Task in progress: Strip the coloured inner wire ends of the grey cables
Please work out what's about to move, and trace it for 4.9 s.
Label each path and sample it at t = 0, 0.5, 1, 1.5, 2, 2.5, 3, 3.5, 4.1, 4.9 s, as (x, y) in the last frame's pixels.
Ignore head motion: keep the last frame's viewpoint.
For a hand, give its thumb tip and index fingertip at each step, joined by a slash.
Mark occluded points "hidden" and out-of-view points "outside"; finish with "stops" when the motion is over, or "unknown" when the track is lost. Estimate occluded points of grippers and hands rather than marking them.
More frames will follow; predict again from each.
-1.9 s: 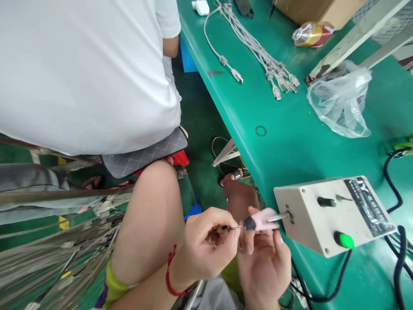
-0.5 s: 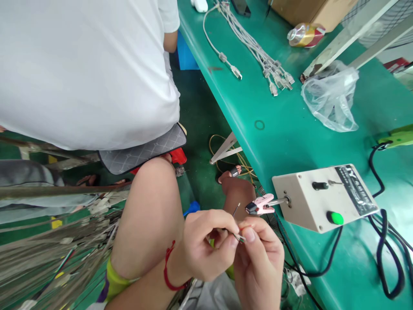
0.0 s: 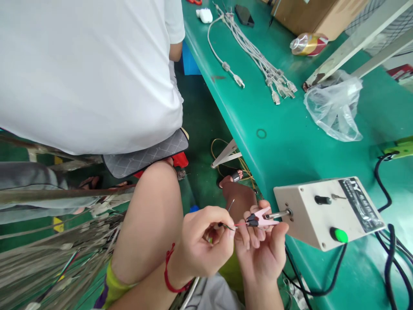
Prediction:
grey cable with coloured inner wires: (227, 226) (233, 220) (235, 225) (229, 239) (233, 254) (237, 257) (232, 244) (231, 226) (236, 220) (228, 228)
left hand: (231, 227)/(232, 230) (234, 221)/(236, 223) (235, 223)/(238, 228) (227, 236)/(230, 242) (236, 270)/(242, 268) (243, 264)/(240, 262) (233, 242)/(234, 247) (233, 225)/(235, 229) (239, 220)/(241, 224) (229, 230)/(230, 231)
right hand: (286, 215)/(261, 203) (283, 212)/(264, 205) (283, 223)/(252, 202) (254, 255)/(249, 249) (241, 246)/(238, 247) (253, 269)/(252, 250) (242, 246)/(245, 244) (286, 217)/(265, 204) (280, 212)/(263, 204) (276, 250)/(257, 256)

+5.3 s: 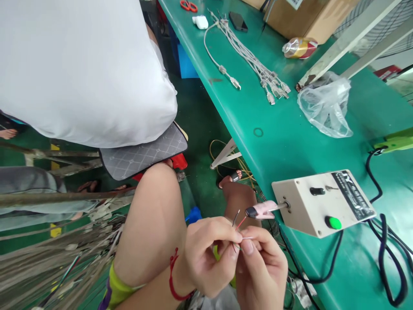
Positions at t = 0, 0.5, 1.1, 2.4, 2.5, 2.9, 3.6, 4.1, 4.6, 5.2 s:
grey cable with coloured inner wires: (236, 240) (242, 246) (236, 240) (236, 217) (236, 217) (227, 219) (232, 237) (231, 225) (236, 214) (235, 218)
left hand: (238, 246)/(243, 246) (246, 255)/(244, 254) (243, 243)/(240, 247) (236, 217)/(240, 220) (235, 218)/(239, 221) (228, 221)/(229, 222) (229, 237)/(235, 245) (230, 226)/(236, 232) (234, 215)/(241, 220) (234, 218)/(241, 225)
right hand: (241, 239)/(240, 236) (246, 235)/(244, 239) (242, 248)/(241, 244) (279, 209)/(258, 195) (280, 210)/(255, 195) (264, 222)/(249, 242) (243, 233)/(239, 233) (286, 211)/(261, 191) (279, 204)/(263, 199) (277, 216)/(253, 217)

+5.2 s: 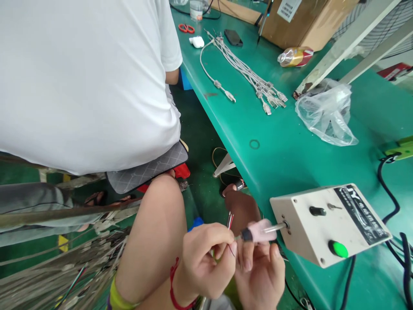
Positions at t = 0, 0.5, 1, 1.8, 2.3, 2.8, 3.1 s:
grey cable with coloured inner wires: (229, 241) (225, 266) (227, 257) (226, 234) (231, 249) (225, 227) (229, 226)
left hand: (228, 241)/(234, 250) (222, 279)/(229, 279) (229, 272)/(230, 282) (227, 236)/(234, 242) (231, 264)/(236, 259) (222, 231)/(228, 235) (225, 230)/(231, 231)
right hand: (277, 238)/(250, 239) (231, 263)/(229, 258) (244, 248)/(230, 248) (270, 233)/(244, 219) unknown

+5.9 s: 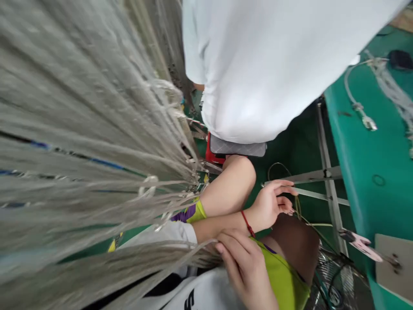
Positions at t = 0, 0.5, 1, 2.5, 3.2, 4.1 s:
grey cable with coloured inner wires: (203, 245) (292, 212) (318, 211) (320, 234) (322, 232) (325, 231)
left hand: (283, 182)/(289, 185) (320, 198)/(310, 203) (331, 208)/(311, 214) (331, 234)/(313, 241) (316, 231)/(316, 236) (325, 238)/(320, 243)
right hand: (218, 246)/(207, 244) (248, 224)/(249, 211) (321, 236)/(325, 230) (324, 240)/(327, 233) (331, 231)/(326, 229) (330, 232)/(330, 230)

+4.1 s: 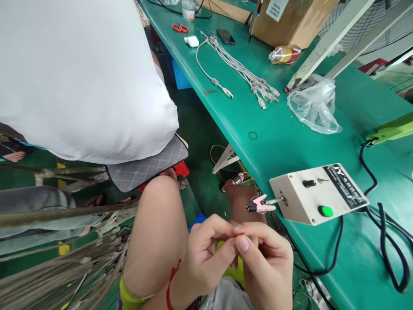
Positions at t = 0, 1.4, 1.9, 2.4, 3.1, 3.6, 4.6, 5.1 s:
grey cable with coloured inner wires: (236, 233) (235, 229) hidden hidden (233, 213) (235, 214) (243, 231) (244, 236)

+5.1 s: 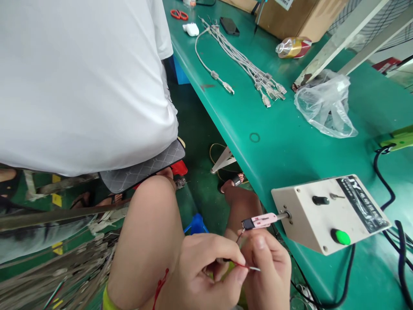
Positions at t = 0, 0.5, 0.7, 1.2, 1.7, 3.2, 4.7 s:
grey cable with coloured inner wires: (239, 261) (225, 229) (226, 228) (228, 230) (234, 252) (225, 239) (223, 239)
left hand: (240, 257)/(240, 269) (228, 226)/(230, 234) (230, 225)/(232, 233) (232, 227)/(235, 235) (232, 254)/(233, 257) (227, 237)/(230, 243) (224, 232)/(226, 239)
right hand: (252, 232)/(243, 255) (273, 221)/(257, 209) (272, 218)/(257, 208) (268, 229)/(250, 214) (241, 259)/(238, 250) (271, 231)/(246, 246) (271, 253)/(254, 256)

